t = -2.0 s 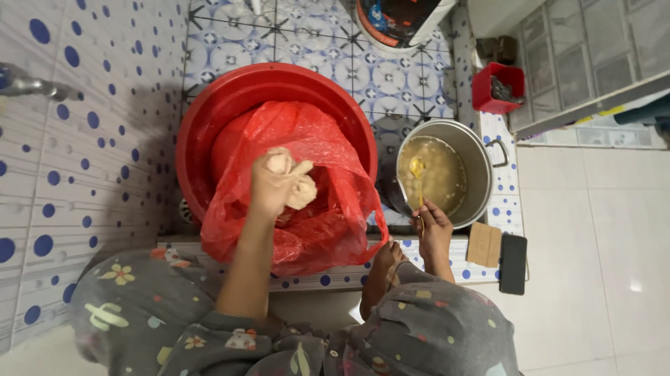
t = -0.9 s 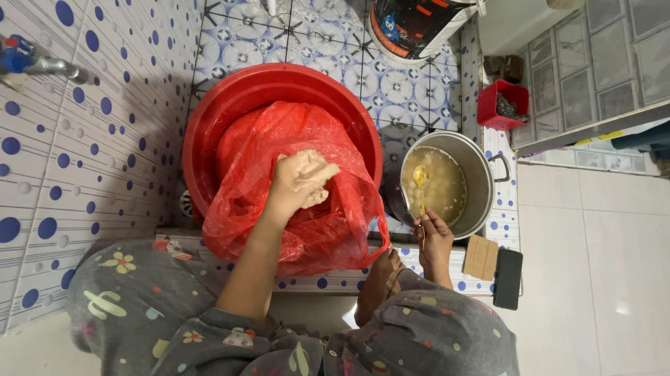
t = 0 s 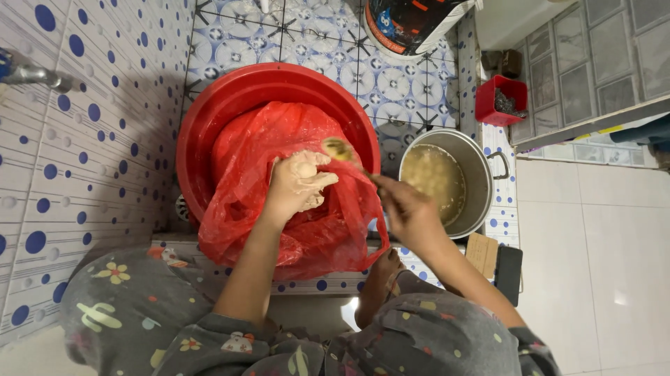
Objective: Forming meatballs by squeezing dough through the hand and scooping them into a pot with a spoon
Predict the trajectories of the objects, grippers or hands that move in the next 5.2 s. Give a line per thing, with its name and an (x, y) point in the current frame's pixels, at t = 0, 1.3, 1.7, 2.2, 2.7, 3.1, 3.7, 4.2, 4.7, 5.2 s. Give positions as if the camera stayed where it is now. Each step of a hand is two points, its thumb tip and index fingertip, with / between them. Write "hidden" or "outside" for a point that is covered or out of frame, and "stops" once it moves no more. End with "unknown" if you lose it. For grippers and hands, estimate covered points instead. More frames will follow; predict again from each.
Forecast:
gold spoon: (354, 164) (427, 187) (444, 186) (431, 190) (397, 194) (395, 196) (395, 195) (394, 194) (393, 195) (390, 174)
handful of beige meatball dough: (309, 182) (294, 177) (301, 185) (313, 197) (307, 174) (312, 177) (319, 181) stops
small beige meatball: (305, 169) (418, 173) hidden hidden hidden hidden hidden hidden hidden hidden
left hand: (328, 175)/(318, 166) (306, 186)/(300, 181) (287, 211)/(280, 199) (310, 189)/(318, 182) (286, 145)/(306, 163) (331, 161)/(316, 160) (332, 166)/(332, 157) (337, 170)/(327, 177) (341, 177)/(329, 178) (346, 175)/(338, 165)
right hand: (382, 195)/(372, 182) (434, 203)/(431, 195) (447, 201)/(447, 195) (436, 210)/(436, 202) (407, 219)/(404, 208) (405, 219)/(401, 209) (405, 219)/(401, 207) (404, 218)/(400, 207) (403, 218)/(399, 208) (405, 200)/(402, 189)

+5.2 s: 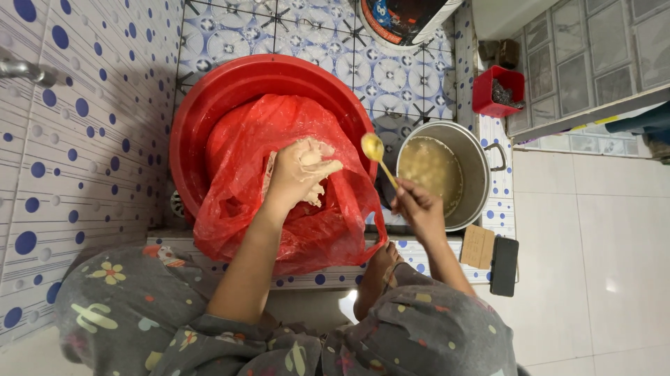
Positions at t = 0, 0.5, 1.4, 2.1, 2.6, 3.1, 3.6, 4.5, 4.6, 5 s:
gold spoon: (383, 165) (332, 159) (430, 177) (431, 176) (413, 183) (410, 185) stops
handful of beige meatball dough: (313, 173) (310, 188) (301, 185) hidden hidden (295, 171) (309, 177) (328, 173) (329, 171) (326, 161)
small beige meatball: hidden (305, 159) (424, 161) hidden hidden hidden hidden hidden hidden hidden
left hand: (338, 167)/(330, 157) (332, 165)/(323, 169) (313, 180)/(309, 180) (284, 190)/(278, 189) (285, 197)/(274, 193) (303, 183)/(297, 175) (307, 153)/(305, 167) (346, 155)/(339, 155) stops
right hand: (398, 192)/(395, 180) (363, 193)/(350, 179) (435, 191)/(434, 185) (435, 196)/(436, 189) (420, 204)/(419, 195) stops

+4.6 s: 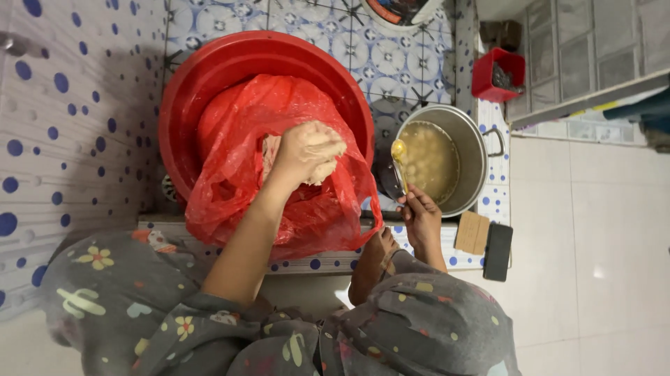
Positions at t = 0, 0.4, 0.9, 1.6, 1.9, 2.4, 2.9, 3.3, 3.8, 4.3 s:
gold spoon: (402, 169) (402, 169) (402, 168) (360, 132) (336, 143) (353, 168) (448, 175) (426, 145) (356, 173) (368, 174)
handful of beige meatball dough: (321, 157) (317, 146) (316, 155) (319, 157) (316, 169) (310, 168) (312, 170) (318, 166) (317, 137) (308, 152)
small beige meatball: hidden hidden hidden hidden (312, 140) (337, 155) (440, 168) hidden hidden hidden
left hand: (343, 146)/(332, 142) (339, 145)/(328, 144) (337, 146)/(321, 154) (344, 149)/(334, 142) (341, 149)/(330, 152) (326, 156)/(321, 155) (325, 162)/(317, 164) (331, 158)/(321, 151) (353, 149)/(343, 136) (326, 142)/(315, 143)
right hand: (409, 194)/(408, 184) (410, 194)/(409, 184) (410, 193)/(408, 184) (388, 168)/(376, 152) (372, 178)/(355, 162) (383, 189)/(374, 178) (453, 189)/(452, 184) (427, 177)/(429, 165) (371, 189)/(363, 182) (387, 193)/(380, 185)

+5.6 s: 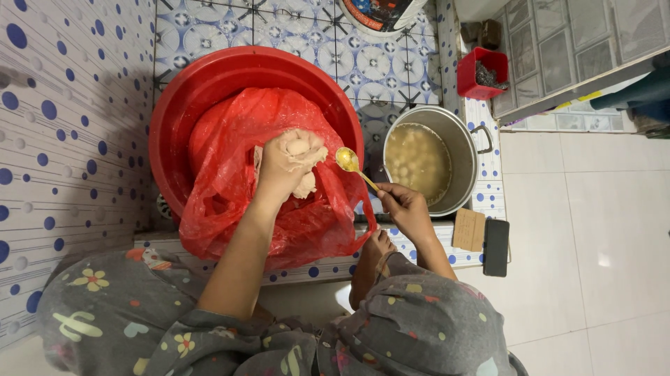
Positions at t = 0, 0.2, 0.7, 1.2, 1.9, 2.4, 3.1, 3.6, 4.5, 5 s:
gold spoon: (360, 173) (360, 174) (364, 147) (316, 152) (415, 178) (406, 162) (338, 183) (339, 194) stops
handful of beige meatball dough: (301, 163) (299, 167) (302, 164) (301, 182) (296, 179) (305, 178) (301, 153) (294, 151) (299, 159) (300, 162)
small beige meatball: hidden hidden hidden (293, 150) (406, 166) hidden hidden hidden hidden hidden
left hand: (325, 155)/(311, 154) (321, 159)/(308, 159) (328, 158)/(317, 142) (318, 161)/(313, 162) (312, 166)/(304, 169) (326, 170)/(310, 171) (326, 148)/(318, 146) (311, 145)/(297, 148) (310, 135)/(314, 151) (323, 157)/(309, 154)
right hand: (380, 193)/(374, 186) (381, 194)/(375, 187) (381, 173)/(377, 165) (352, 180)/(341, 169) (425, 193)/(425, 188) (420, 189)/(418, 182) (363, 198)/(355, 194) (363, 208)/(354, 203) stops

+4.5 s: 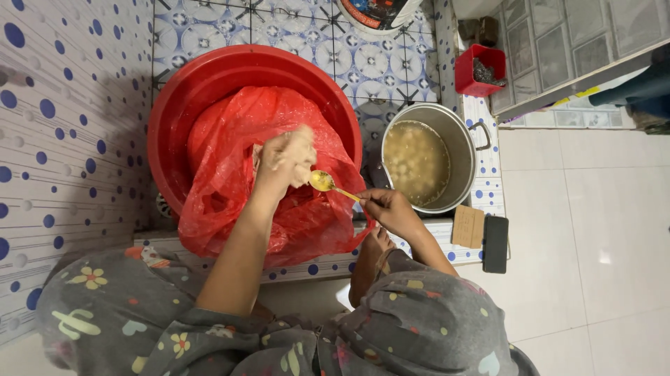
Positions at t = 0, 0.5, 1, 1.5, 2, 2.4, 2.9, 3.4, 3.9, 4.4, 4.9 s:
gold spoon: (338, 190) (338, 190) (339, 189) (356, 153) (322, 147) (322, 166) (415, 170) (425, 167) (342, 182) (406, 145) (398, 176)
handful of beige meatball dough: (296, 157) (298, 161) (301, 159) (297, 160) (303, 180) (294, 182) (294, 174) (299, 171) (306, 151) (277, 144) (293, 151)
small beige meatball: hidden hidden hidden hidden (297, 151) (301, 157) (404, 156) hidden hidden hidden hidden
left hand: (307, 133)/(311, 149) (321, 155)/(307, 152) (325, 158)/(314, 146) (315, 142)/(311, 144) (325, 160)/(316, 161) (310, 164)/(305, 162) (312, 161)/(305, 165) (319, 157)/(306, 164) (328, 150)/(324, 143) (301, 136)/(287, 137) (302, 138)/(306, 141)
right hand: (362, 204)/(354, 200) (362, 204)/(353, 200) (362, 204)/(354, 198) (378, 178)/(371, 170) (358, 174)/(348, 165) (349, 184)/(340, 178) (424, 187)/(423, 181) (432, 185)/(432, 181) (367, 193)/(357, 188) (420, 169)/(417, 164) (408, 181)/(404, 179)

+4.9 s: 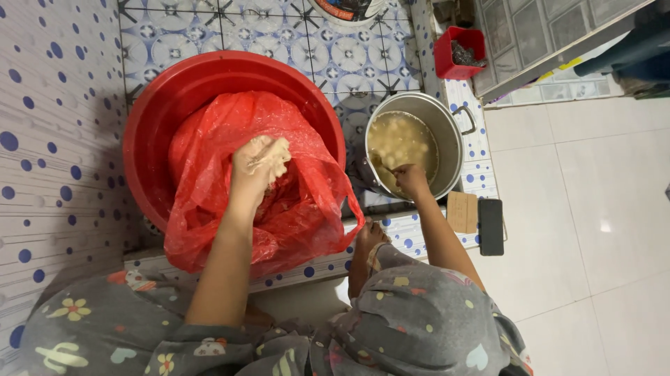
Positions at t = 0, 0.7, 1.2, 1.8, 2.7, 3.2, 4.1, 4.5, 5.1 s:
gold spoon: (385, 168) (388, 145) (352, 130) (299, 141) (316, 160) (397, 160) (317, 177) (324, 177) (329, 166)
handful of beige meatball dough: (269, 157) (262, 155) (267, 158) (268, 158) (270, 165) (268, 166) (276, 155) (253, 154) (275, 157)
small beige meatball: hidden hidden hidden hidden (297, 151) (390, 161) hidden hidden hidden
left hand: (277, 143)/(282, 145) (272, 138)/(278, 146) (294, 152)/(281, 163) (296, 154)/(287, 143) (285, 163)/(280, 161) (282, 159)/(276, 164) (298, 147)/(292, 146) (280, 145)/(267, 153) (297, 154)/(288, 156)
right hand: (396, 173)/(392, 171) (403, 163)/(398, 155) (377, 155)/(371, 145) (338, 167)/(325, 157) (350, 176)/(341, 169) (404, 175)/(403, 170) (349, 187)/(340, 184) (351, 191)/(344, 184) (357, 184)/(351, 177)

